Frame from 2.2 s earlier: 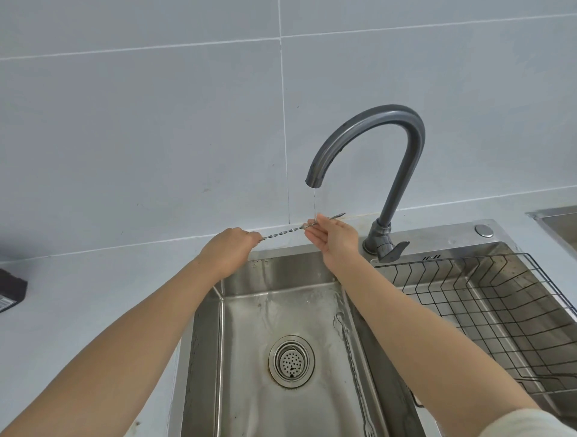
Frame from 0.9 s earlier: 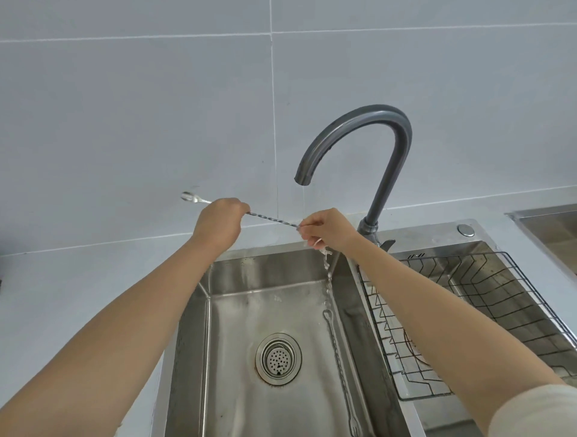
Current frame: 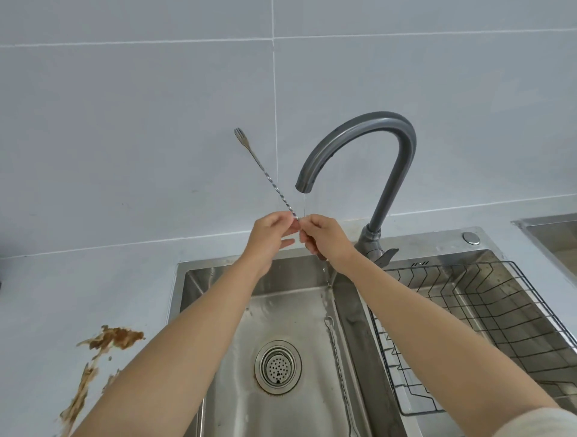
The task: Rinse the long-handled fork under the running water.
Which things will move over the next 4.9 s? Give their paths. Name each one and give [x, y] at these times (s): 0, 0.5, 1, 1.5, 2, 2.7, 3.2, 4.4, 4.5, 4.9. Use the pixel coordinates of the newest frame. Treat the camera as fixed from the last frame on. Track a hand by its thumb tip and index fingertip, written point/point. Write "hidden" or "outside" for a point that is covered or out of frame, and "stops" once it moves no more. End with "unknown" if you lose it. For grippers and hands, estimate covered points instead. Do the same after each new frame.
long twisted metal fork-spoon: [282, 197] [307, 211] [304, 233] [302, 238] [297, 239] [272, 255] [266, 258] [251, 260] stops
left hand: [291, 217]/[299, 217] [313, 230]/[317, 228] [303, 224]/[310, 231] [305, 225]/[313, 231] [292, 238]/[299, 244] [259, 266]/[262, 272] [249, 265]/[251, 274] [228, 269]/[230, 278] [229, 268]/[231, 277] [232, 264]/[234, 272]
right hand: [302, 221]/[298, 233] [310, 246]/[304, 248] [302, 268]/[303, 268] [307, 249]/[306, 239] [303, 221]/[304, 224] [289, 225]/[294, 226] [307, 215]/[304, 222] [296, 221]/[302, 219] [298, 218]/[303, 219] [297, 217]/[294, 227]

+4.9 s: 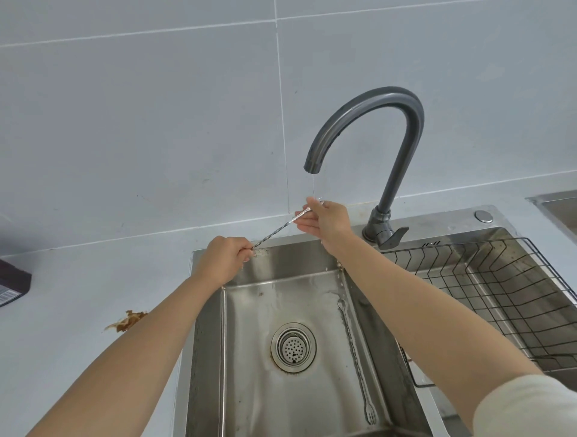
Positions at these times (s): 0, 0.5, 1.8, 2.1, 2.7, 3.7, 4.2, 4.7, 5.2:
long twisted metal fork-spoon: [265, 240] [263, 238] [303, 202] [303, 203] [298, 209] [333, 179] [319, 205] [308, 252] [319, 274]
left hand: [246, 247]/[248, 255] [248, 248]/[245, 252] [286, 209]/[287, 219] [277, 222]/[287, 219] [279, 222]/[285, 227] [316, 203]/[321, 202] [306, 228]/[307, 233] [303, 266]/[305, 274] [316, 284]/[319, 288]
right hand: [307, 199]/[304, 209] [315, 199]/[304, 201] [307, 191]/[312, 189] [308, 183]/[299, 199] [310, 183]/[299, 188] [336, 163]/[329, 158] [310, 199]/[308, 194] [302, 232]/[300, 223] [311, 252]/[307, 240]

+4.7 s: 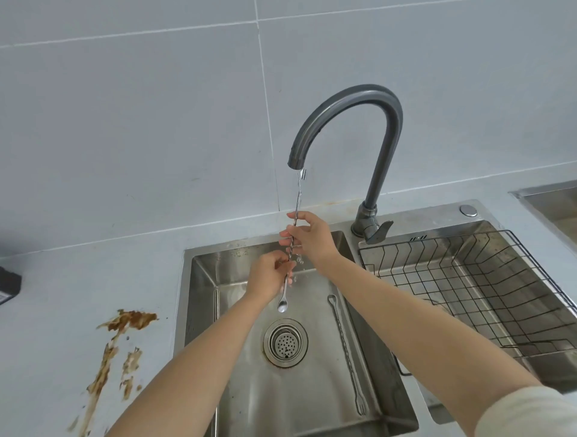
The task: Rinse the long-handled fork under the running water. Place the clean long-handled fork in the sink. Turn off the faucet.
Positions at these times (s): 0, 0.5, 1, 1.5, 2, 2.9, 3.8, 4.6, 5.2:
long twisted metal fork-spoon: [292, 245] [304, 264] [317, 315] [326, 350] stops
long twisted metal fork-spoon: [347, 353] [347, 353] [347, 353] [347, 353] [347, 353] [347, 353] [347, 353] [346, 349] [343, 342]
left hand: [291, 261]/[293, 268] [304, 278]/[307, 283] [324, 341]/[323, 345] [331, 368]/[328, 372] [327, 368]/[325, 371] [315, 137]/[302, 110] [304, 226]/[295, 218] [343, 354]/[339, 359] [340, 349]/[342, 350]
right hand: [289, 228]/[287, 219] [298, 247]/[294, 236] [313, 295]/[310, 287] [329, 338]/[324, 334] [326, 334]/[323, 334] [384, 209]/[381, 220] [358, 246]/[357, 245] [336, 316]/[335, 303] [339, 310]/[335, 304]

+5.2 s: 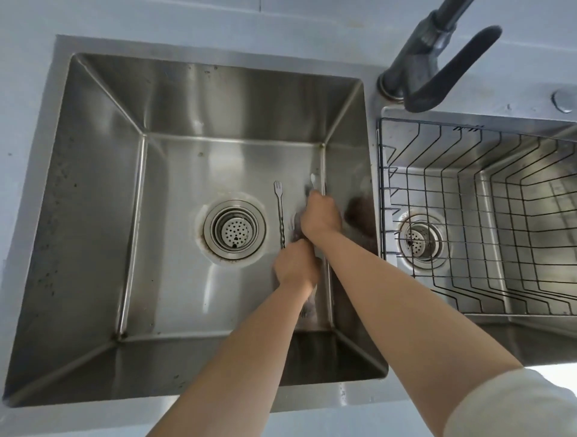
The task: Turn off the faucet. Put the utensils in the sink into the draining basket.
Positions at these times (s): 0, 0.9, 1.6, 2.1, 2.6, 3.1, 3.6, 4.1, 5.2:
long twisted metal fork-spoon: [283, 248] [283, 248] [283, 248] [283, 248] [283, 248] [283, 248] [283, 248] [285, 243] [496, 204]
long twisted metal fork-spoon: [311, 245] [437, 140] [492, 260] [470, 277] [468, 272] [465, 268] stops
left hand: [305, 253]/[306, 253] [380, 129]/[401, 122] [454, 247]/[458, 245] [436, 260]/[439, 264] [421, 222]/[415, 220] [273, 199]/[280, 198] [271, 214]/[283, 212] [279, 212]/[287, 214] [455, 181]/[443, 184]
right hand: [317, 205]/[313, 197] [509, 139]/[483, 121] [523, 253]/[503, 250] [521, 264]/[493, 259] [462, 216]/[447, 214] [315, 243]/[304, 234] [293, 264]/[290, 258] [301, 257]/[294, 252] [561, 201]/[528, 199]

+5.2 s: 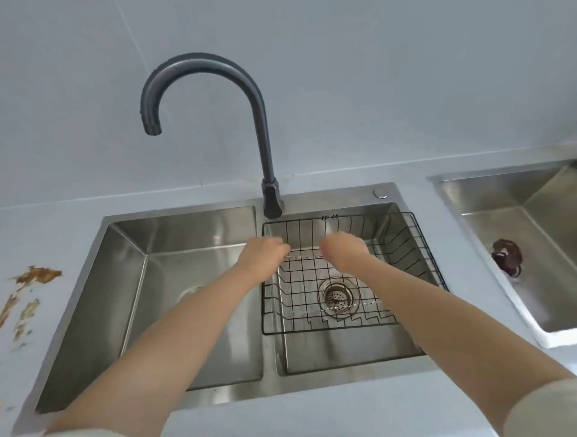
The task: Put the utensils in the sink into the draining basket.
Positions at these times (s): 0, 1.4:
long twisted metal fork-spoon: [311, 258] [329, 278]
left hand: [277, 250]/[280, 252] [300, 267]/[297, 262]
right hand: [338, 250]/[330, 252] [348, 262]/[346, 254]

